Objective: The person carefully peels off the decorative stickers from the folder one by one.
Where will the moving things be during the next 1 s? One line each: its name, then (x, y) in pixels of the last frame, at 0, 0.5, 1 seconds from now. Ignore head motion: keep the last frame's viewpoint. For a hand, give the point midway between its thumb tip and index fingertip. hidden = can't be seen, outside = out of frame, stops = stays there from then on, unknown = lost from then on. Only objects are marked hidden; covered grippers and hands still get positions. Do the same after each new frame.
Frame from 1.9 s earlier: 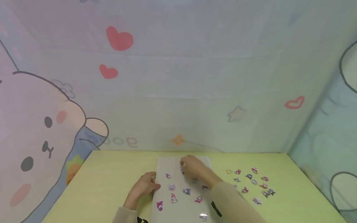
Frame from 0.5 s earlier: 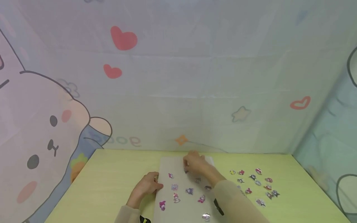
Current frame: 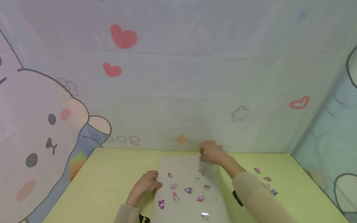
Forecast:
dark purple cartoon sticker: (202, 160) (225, 164) (225, 166)
right hand: (205, 154) (226, 158) (227, 159)

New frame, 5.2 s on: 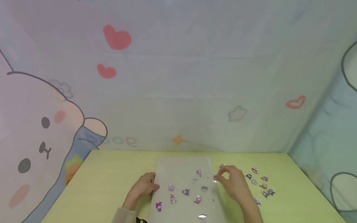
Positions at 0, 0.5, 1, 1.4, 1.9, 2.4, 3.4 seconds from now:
small pink cartoon sticker: (215, 180) (227, 193) (228, 196) (228, 196) hidden hidden hidden
right hand: (218, 172) (228, 182) (230, 187) (229, 183) (217, 176) (209, 181) (210, 183)

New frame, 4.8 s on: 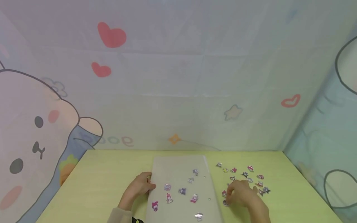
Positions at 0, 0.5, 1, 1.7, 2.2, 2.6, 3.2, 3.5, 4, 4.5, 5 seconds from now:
pink and white cartoon sticker: (194, 198) (194, 198) (194, 198) (194, 198) (194, 199) (194, 199) (200, 194) (207, 192) (213, 189) (238, 213) (238, 212)
right hand: (229, 193) (229, 194) (219, 180) (200, 187) (199, 188) (201, 188) (207, 185) (212, 182) (219, 181) (239, 198) (240, 199)

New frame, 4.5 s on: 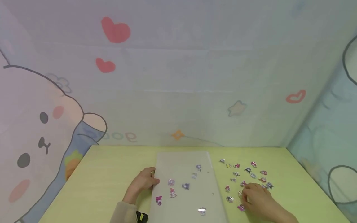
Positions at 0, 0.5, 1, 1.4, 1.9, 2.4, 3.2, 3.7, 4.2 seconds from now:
shiny lilac cartoon sticker: (202, 211) (202, 211) (202, 211) (202, 211) (202, 211) (202, 211) (201, 211) (201, 212) (209, 207)
right hand: (243, 194) (243, 195) (244, 193) (236, 185) (214, 189) (205, 198) (205, 202) (205, 202) (213, 198)

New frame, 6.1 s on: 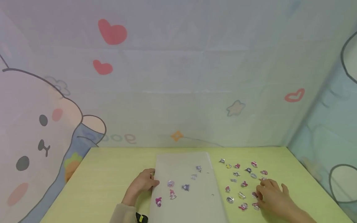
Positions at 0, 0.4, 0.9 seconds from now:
right hand: (256, 194) (244, 187) (218, 184)

